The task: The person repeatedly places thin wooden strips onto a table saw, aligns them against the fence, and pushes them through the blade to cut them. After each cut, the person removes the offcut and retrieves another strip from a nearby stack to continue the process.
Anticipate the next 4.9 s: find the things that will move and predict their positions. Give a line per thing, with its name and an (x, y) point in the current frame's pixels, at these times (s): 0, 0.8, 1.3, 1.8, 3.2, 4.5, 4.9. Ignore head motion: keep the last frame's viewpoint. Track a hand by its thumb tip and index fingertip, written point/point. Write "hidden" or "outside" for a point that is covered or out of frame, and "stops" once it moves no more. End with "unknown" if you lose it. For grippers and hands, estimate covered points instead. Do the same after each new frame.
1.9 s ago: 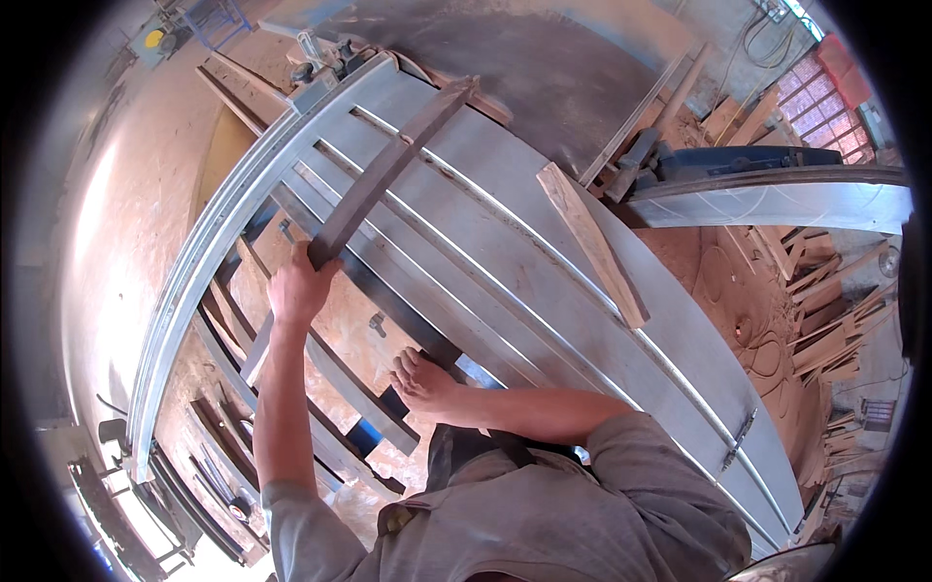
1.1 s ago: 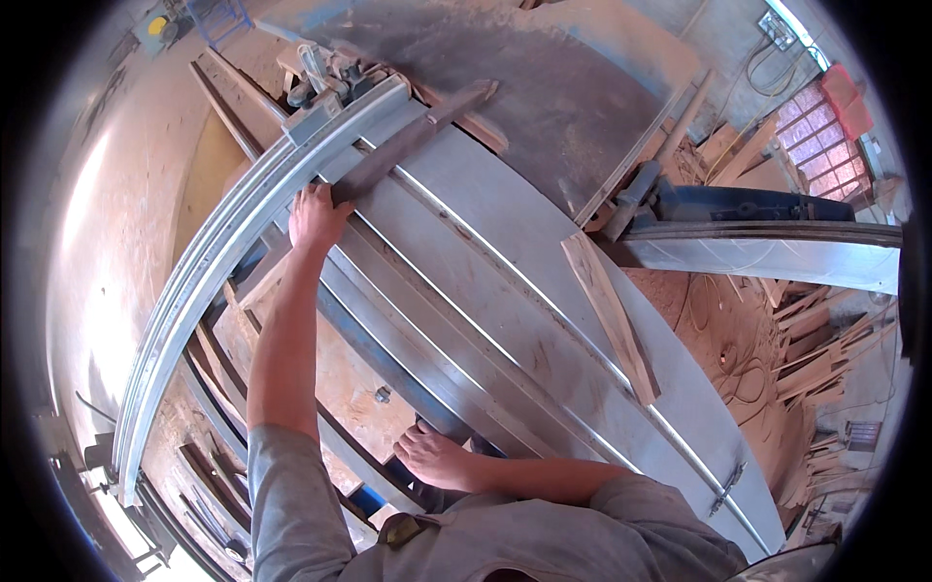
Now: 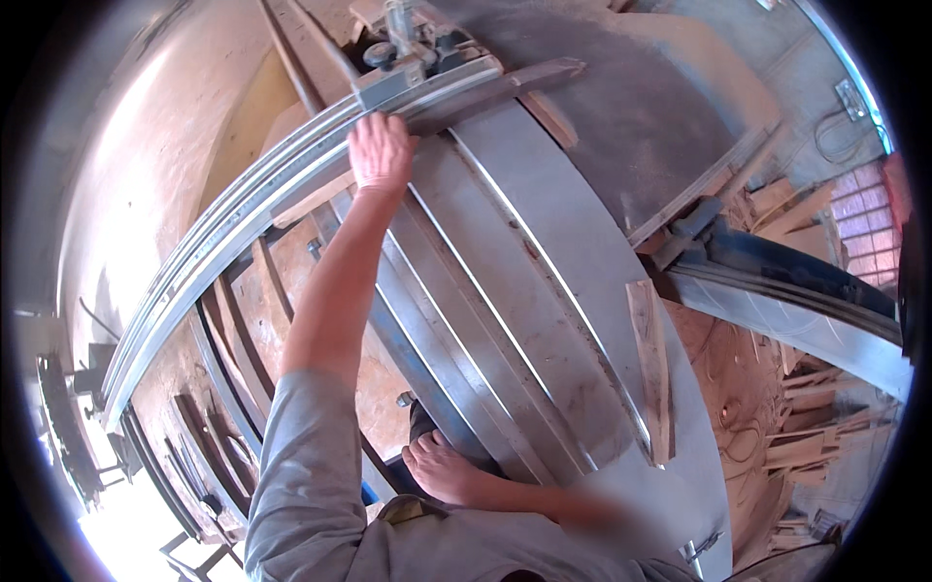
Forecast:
dark wooden strip with pale patch: (415, 128) (403, 131) (396, 143) (409, 132) (412, 126) (417, 126) (409, 128)
aluminium sliding saw table with fence: (532, 320) (532, 320) (532, 320) (532, 320) (459, 269) (489, 261) (488, 255)
left hand: (409, 144)/(389, 122) (352, 166)/(348, 121) (261, 222)/(264, 228) (272, 215)/(285, 212) (344, 175)/(309, 133) stops
right hand: (411, 471)/(408, 452) (457, 114)/(452, 134) (437, 112)/(438, 135) (438, 112)/(439, 138) (429, 110)/(427, 141) (592, 96)/(591, 85) (590, 86)/(575, 71)

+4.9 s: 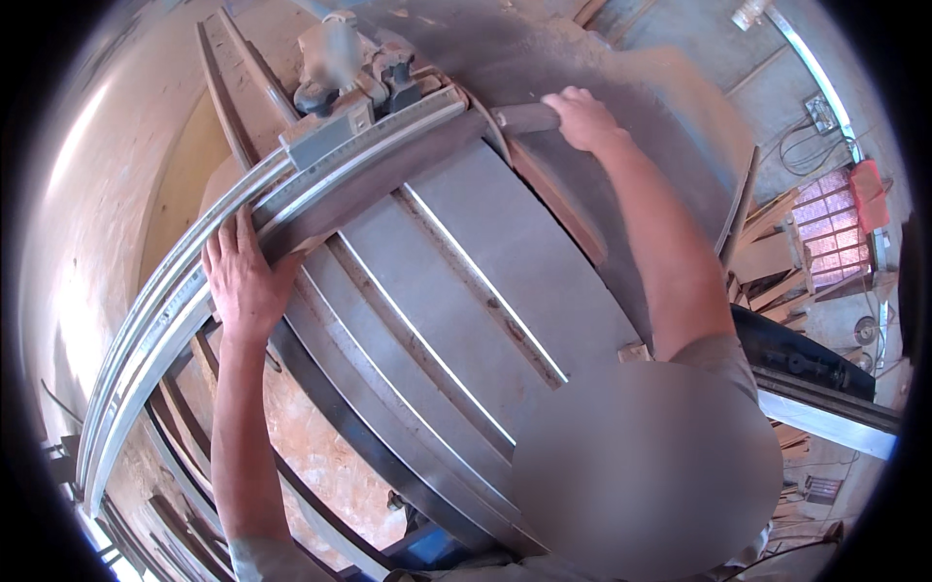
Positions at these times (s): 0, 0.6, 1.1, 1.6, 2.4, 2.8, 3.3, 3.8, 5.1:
dark wooden strip with pale patch: (364, 185) (303, 189) (329, 202) outside (456, 304) (461, 269) (424, 201) (403, 187) (396, 176)
dark pointed wood offcut: (530, 118) (647, 404) (623, 455) (627, 479) stops
aluminium sliding saw table with fence: (459, 320) (497, 381) (516, 383) (559, 527) (535, 430) (531, 428) (517, 387) stops
left hand: (285, 255)/(240, 204) (187, 287)/(215, 280) (202, 296)/(203, 288) unknown
right hand: (574, 122)/(557, 102) (643, 433)/(657, 417) (623, 489)/(653, 450) (446, 454)/(523, 350) (399, 525)/(400, 512) (403, 535)/(404, 518) (422, 562)/(413, 535) (427, 566)/(411, 536) (405, 188)/(401, 217)

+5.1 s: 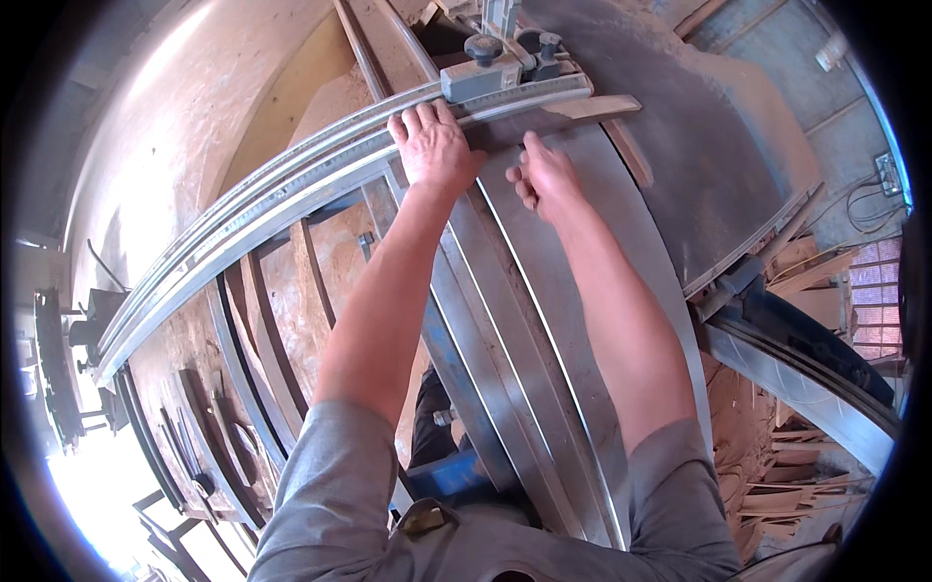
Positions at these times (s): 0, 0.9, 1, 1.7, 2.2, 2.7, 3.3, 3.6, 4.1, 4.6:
dark wooden strip with pale patch: (517, 128) (531, 116) (531, 115) (520, 116) (518, 118) (516, 120) (510, 119) (487, 127) (493, 131) (588, 454)
short wood offcut: hidden hidden hidden (617, 104) (616, 111) (719, 276) (690, 446) (690, 451) (691, 447) (705, 457)
aluminium sliding saw table with fence: (553, 320) (537, 293) (539, 291) (550, 286) (560, 304) (568, 320) (566, 361) (571, 358) (574, 375) (586, 408)
right hand: (523, 139)/(514, 162) (501, 121)/(492, 141) (502, 121)/(492, 142) (527, 137)/(530, 159) (639, 129)/(627, 103) (716, 305)/(721, 291) (685, 456)/(683, 444) (687, 457)/(685, 446) (688, 450)/(688, 439) (690, 455)/(692, 443)

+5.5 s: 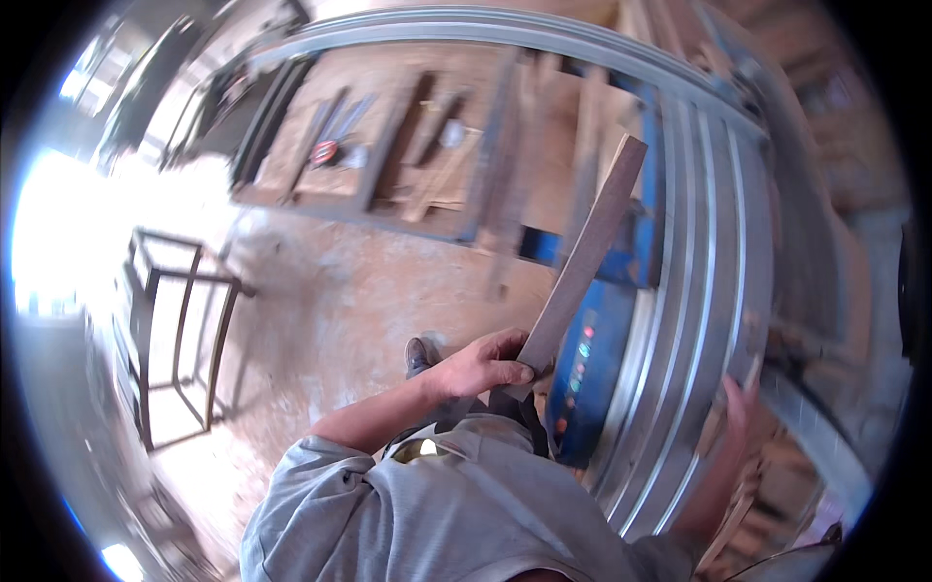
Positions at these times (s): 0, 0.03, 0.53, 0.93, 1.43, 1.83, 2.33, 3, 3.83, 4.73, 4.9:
dark wooden strip with pale patch: (580, 265) (548, 250) (191, 272) (147, 326) (125, 346) (126, 338) (112, 321) hidden hidden hidden hidden
dark pointed wood offcut: (658, 346) (655, 345) (607, 326) (403, 229) (234, 226) (199, 193) hidden hidden hidden hidden hidden
short wood offcut: (698, 315) (695, 311) (638, 255) (395, 135) (232, 181) (199, 159) hidden hidden hidden hidden hidden
long pale wood offcut: (721, 407) (715, 417) (615, 271) (386, 168) (229, 191) (196, 174) hidden hidden hidden hidden hidden
thick dark wooden bar: (393, 138) (393, 138) (393, 138) (393, 138) (393, 138) (393, 138) (393, 138) (393, 138) (412, 125) (165, 231) (135, 274)
left hand: (529, 377)/(543, 355) (508, 371)/(524, 347) (236, 309)/(242, 300) (175, 343)/(178, 343) (141, 363)/(143, 365) (140, 356)/(137, 367) (141, 320)/(136, 322) (202, 230)/(207, 216) (405, 194)/(394, 182) (169, 277)/(180, 276) (149, 305)/(155, 307)
right hand: (728, 382)/(744, 374) (729, 384)/(743, 372) (617, 308)/(656, 279) (398, 155)/(410, 162) (234, 188)/(240, 192) (197, 162)/(203, 165) (198, 146)/(204, 151) (307, 345)/(310, 353) (411, 426)/(406, 424) (403, 363)/(402, 373) (365, 375)/(366, 386)

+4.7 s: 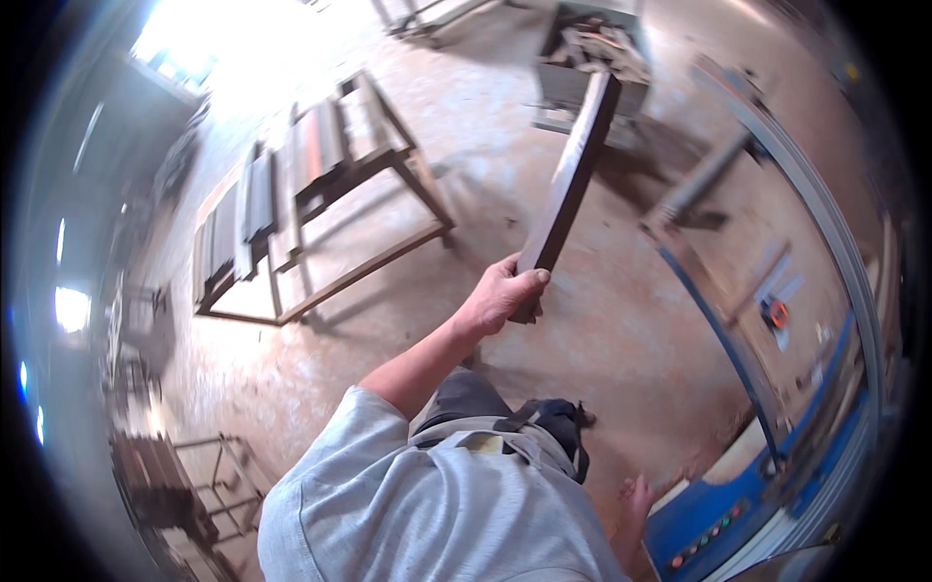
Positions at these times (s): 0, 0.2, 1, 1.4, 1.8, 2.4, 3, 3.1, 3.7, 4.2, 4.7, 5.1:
thick dark wooden bar: (568, 189) (371, 162) hidden hidden hidden hidden hidden hidden hidden hidden hidden hidden
long wooden strip with rough end: (813, 408) (813, 408) (813, 408) (813, 408) (813, 408) (811, 404) (814, 474) (814, 485) (831, 460) (844, 443) (851, 432) (852, 430)
aluminium sliding saw table with fence: (826, 454) (826, 454) (826, 454) (826, 454) (826, 454) (826, 454) (826, 454) (826, 454) (826, 454) (793, 522) (798, 520) (808, 516)
left hand: (544, 270)/(540, 270) (401, 233)/(402, 236) (290, 222)/(284, 214) (461, 209)/(461, 201) (688, 433)/(691, 420) (761, 454)/(759, 443) (822, 451)/(843, 432) (826, 459)/(851, 450) (834, 446)/(847, 438) (853, 425)/(862, 427) (851, 428)/(859, 418) (849, 426)/(859, 418)
right hand: (642, 476)/(632, 480) (609, 470)/(599, 477) (571, 471)/(563, 477) (587, 497)/(577, 497) (660, 526)/(653, 522) (767, 463)/(758, 466) (754, 558)/(754, 558) (753, 575)/(761, 572) (788, 510)/(799, 501) (779, 481)/(782, 477) stops

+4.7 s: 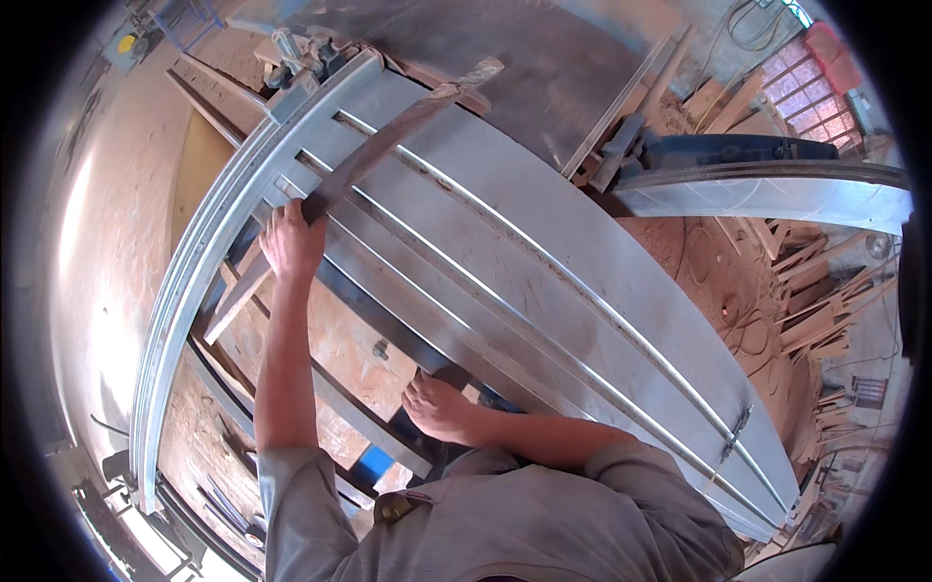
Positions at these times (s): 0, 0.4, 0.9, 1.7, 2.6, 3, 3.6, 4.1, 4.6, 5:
long wooden strip with rough end: (335, 186) (337, 172) (320, 142) (304, 149) (312, 136) (313, 129) (310, 135) (311, 134) (309, 139) (300, 148)
aluminium sliding saw table with fence: (502, 276) (493, 269) (479, 254) (407, 223) stops
left hand: (317, 219)/(299, 202) (324, 203)/(309, 177) (315, 162)/(299, 146) (341, 172)/(331, 154) (231, 244)/(240, 237) (249, 230)/(248, 232) (277, 192)/(242, 161) stops
right hand: (415, 409)/(415, 392) (415, 416)/(414, 400) (419, 421)/(418, 403) (423, 443)/(411, 414) (340, 134)/(355, 149) (340, 114)/(348, 142) (334, 125)/(339, 141) (336, 134)/(337, 141) (334, 115)/(340, 136) (336, 112)/(342, 133)

